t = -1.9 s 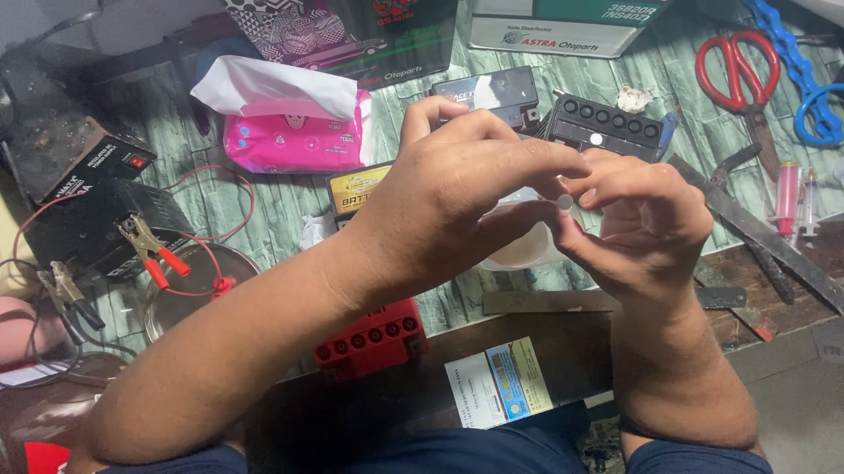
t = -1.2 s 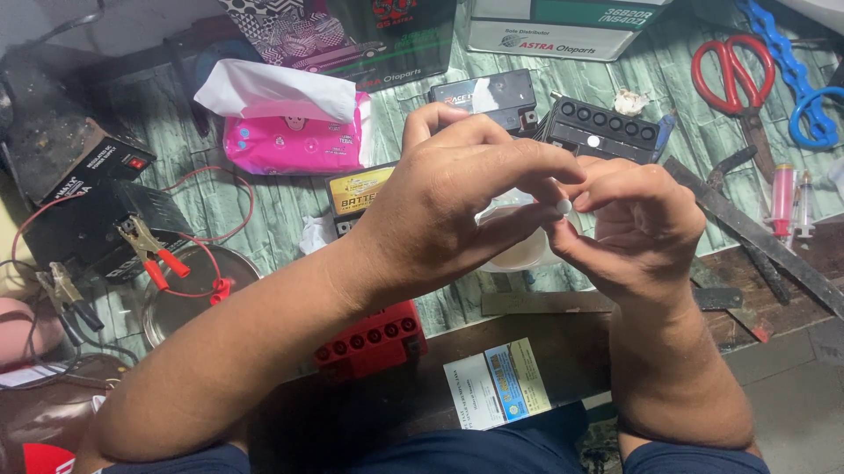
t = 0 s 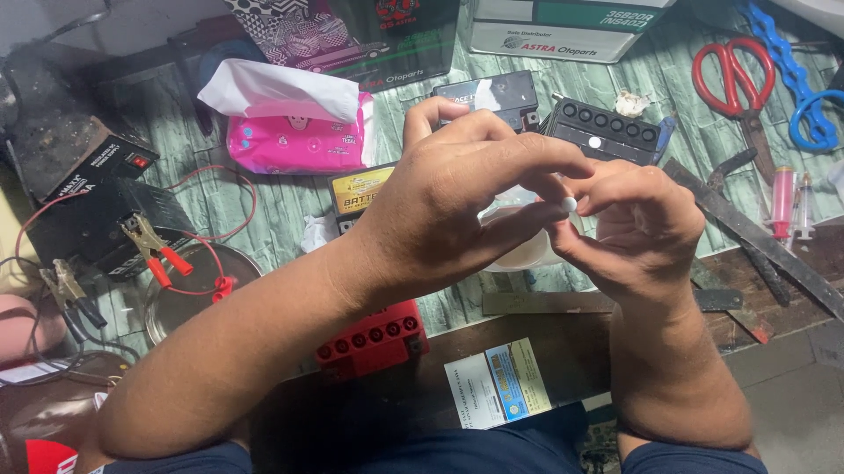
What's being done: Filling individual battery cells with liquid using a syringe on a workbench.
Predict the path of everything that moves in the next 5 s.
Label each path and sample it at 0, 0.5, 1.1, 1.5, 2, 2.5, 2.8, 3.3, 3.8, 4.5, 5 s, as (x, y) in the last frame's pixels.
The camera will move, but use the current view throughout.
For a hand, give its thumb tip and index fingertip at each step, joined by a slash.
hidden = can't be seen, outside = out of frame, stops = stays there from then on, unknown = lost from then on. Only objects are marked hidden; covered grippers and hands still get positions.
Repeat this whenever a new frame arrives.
thin clear syringe with white plunger: (563, 205) (564, 204) (567, 203) (567, 201) (570, 199) (574, 195) (576, 194) (581, 192) (586, 186) (592, 184) (597, 181)
left hand: (565, 210)/(581, 175) (567, 206)/(580, 176) (571, 205)/(582, 174) (573, 203)/(585, 168) (582, 204)/(590, 167) (590, 201)/(597, 169) (586, 194)/(598, 166) (590, 194)/(599, 170) (591, 187)/(606, 165) (590, 181)/(613, 160) (585, 174)/(619, 158)
right hand: (545, 219)/(581, 209) (545, 222)/(582, 210) (545, 219)/(580, 213) (547, 217)/(578, 217) (550, 218)/(582, 221) (550, 219)/(582, 222) (550, 218)/(583, 226) (552, 216)/(585, 228) stops

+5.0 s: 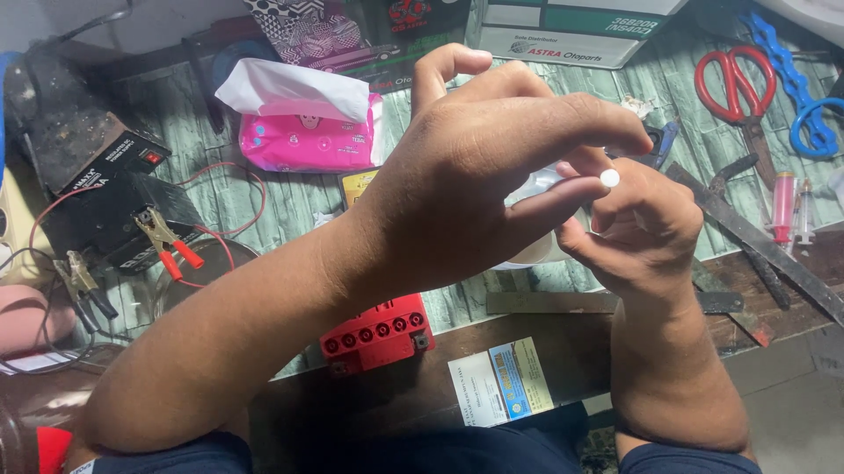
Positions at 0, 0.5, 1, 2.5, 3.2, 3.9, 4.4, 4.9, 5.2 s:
thin clear syringe with white plunger: (604, 179) (608, 176) (612, 175) (570, 200) (599, 207) (591, 279) (585, 331) (532, 318) (514, 318)
left hand: (594, 170)/(628, 153) (600, 165)/(634, 152) (602, 164)/(639, 155) (531, 201)/(538, 153) (367, 358)/(344, 315) (377, 382)/(344, 288) (371, 379)/(358, 301) stops
right hand: (561, 215)/(592, 232) (558, 214)/(598, 237) (559, 214)/(599, 236) (546, 214)/(595, 234) (566, 201)/(711, 190) unknown

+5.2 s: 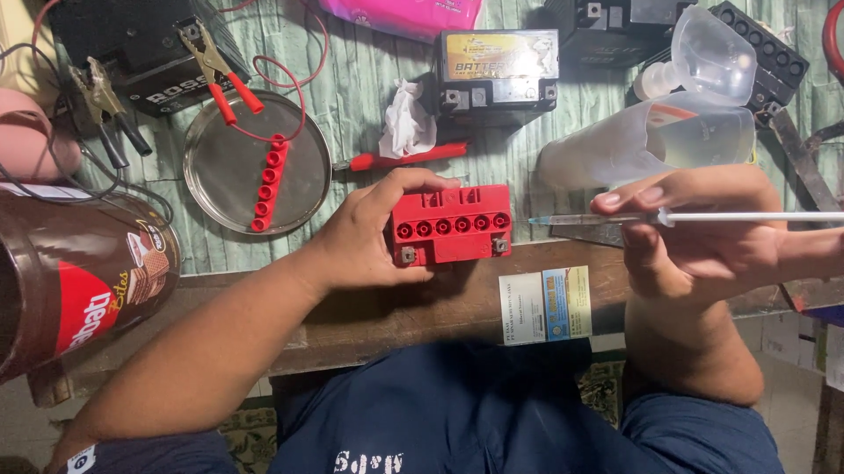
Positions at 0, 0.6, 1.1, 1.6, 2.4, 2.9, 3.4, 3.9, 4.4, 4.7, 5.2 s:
thin clear syringe with white plunger: (673, 217) (655, 214) (642, 212) (639, 213) (632, 213) (629, 210) (625, 210) stops
right hand: (642, 215)/outside (622, 210)/(810, 218) (814, 161)/(622, 230) (790, 162)/(644, 184) (681, 210)/(686, 200) (644, 213)/(633, 189) (676, 201)/(625, 198) (612, 216)/(713, 173) (713, 184)/(601, 216) (707, 185)/(603, 216) (675, 208)/(617, 207)

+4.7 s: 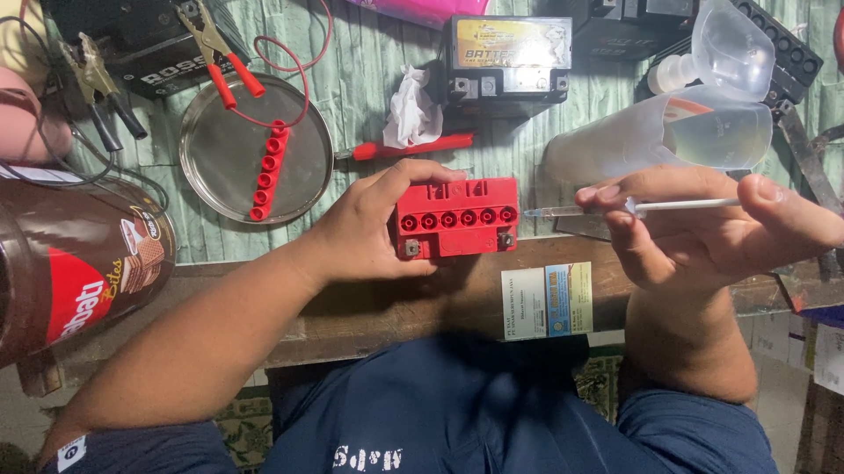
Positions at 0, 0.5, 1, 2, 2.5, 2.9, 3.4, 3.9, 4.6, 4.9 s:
thin clear syringe with white plunger: (633, 207) (631, 205) (630, 203) (626, 204) (633, 208) (670, 216) (514, 211) (492, 213) (473, 220) (472, 220)
right hand: (723, 182)/(613, 212) (687, 205)/(627, 203) (677, 200)/(656, 201) (623, 197)/(708, 202) (617, 209)/(739, 196) (663, 218)/(788, 225) (525, 212)/(603, 201) (506, 215)/(566, 218) (483, 215)/(543, 234) (485, 214)/(540, 231)

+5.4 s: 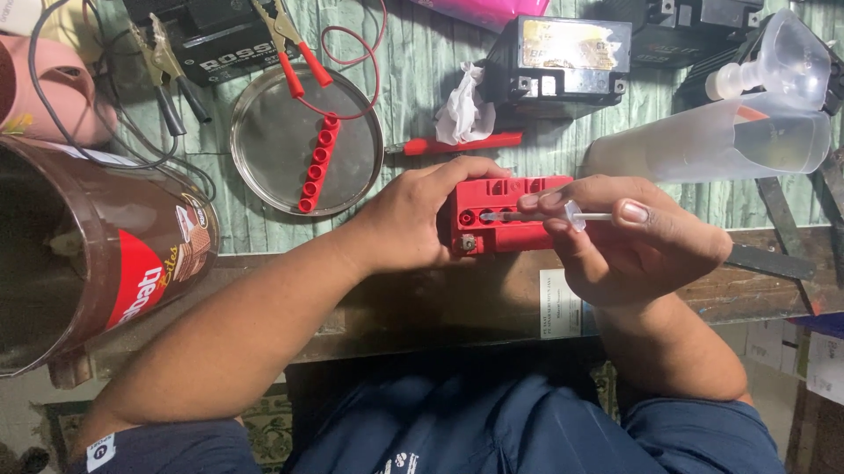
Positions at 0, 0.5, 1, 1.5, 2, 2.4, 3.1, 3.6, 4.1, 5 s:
thin clear syringe with white plunger: (557, 216) (551, 216) (540, 219) (653, 235) outside outside outside outside outside outside
left hand: (473, 263)/(500, 174) (473, 263)/(500, 174) (474, 262)/(499, 174) (482, 275)/(506, 173) (490, 183)/(474, 224) (750, 197)/(733, 215) (789, 127)/outside (843, 139)/outside outside outside
right hand: (566, 214)/(633, 218) (560, 213)/(613, 209) (558, 216)/(594, 214) (674, 239)/(746, 243) outside outside outside outside (813, 127)/outside (791, 131)/outside

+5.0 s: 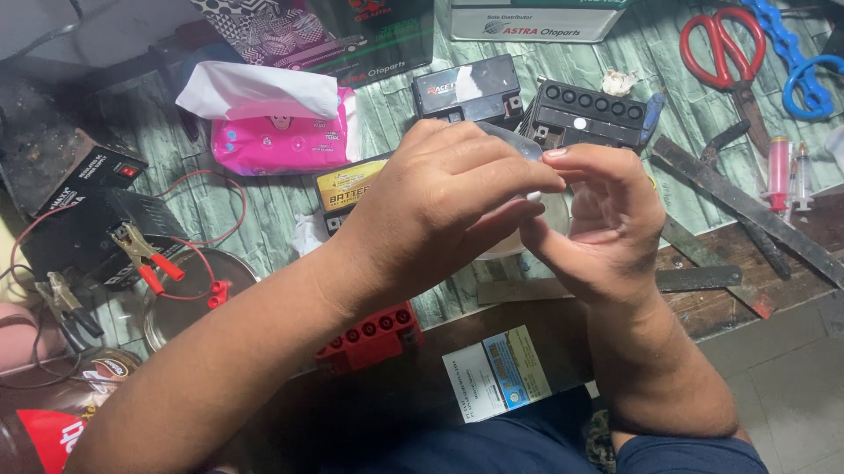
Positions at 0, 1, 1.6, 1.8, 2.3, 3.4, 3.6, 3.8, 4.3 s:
thin clear syringe with white plunger: (534, 196) (540, 196) (544, 193) (547, 194) (549, 193) (556, 189) (559, 189) (563, 188) (569, 185)
left hand: (543, 204)/(550, 191) (549, 200)/(558, 188) (551, 198)/(559, 184) (554, 197)/(562, 182) (556, 192)/(566, 181) (564, 189)/(580, 175) (566, 190)/(584, 173) (570, 190)/(591, 170) (578, 190)/(584, 166)

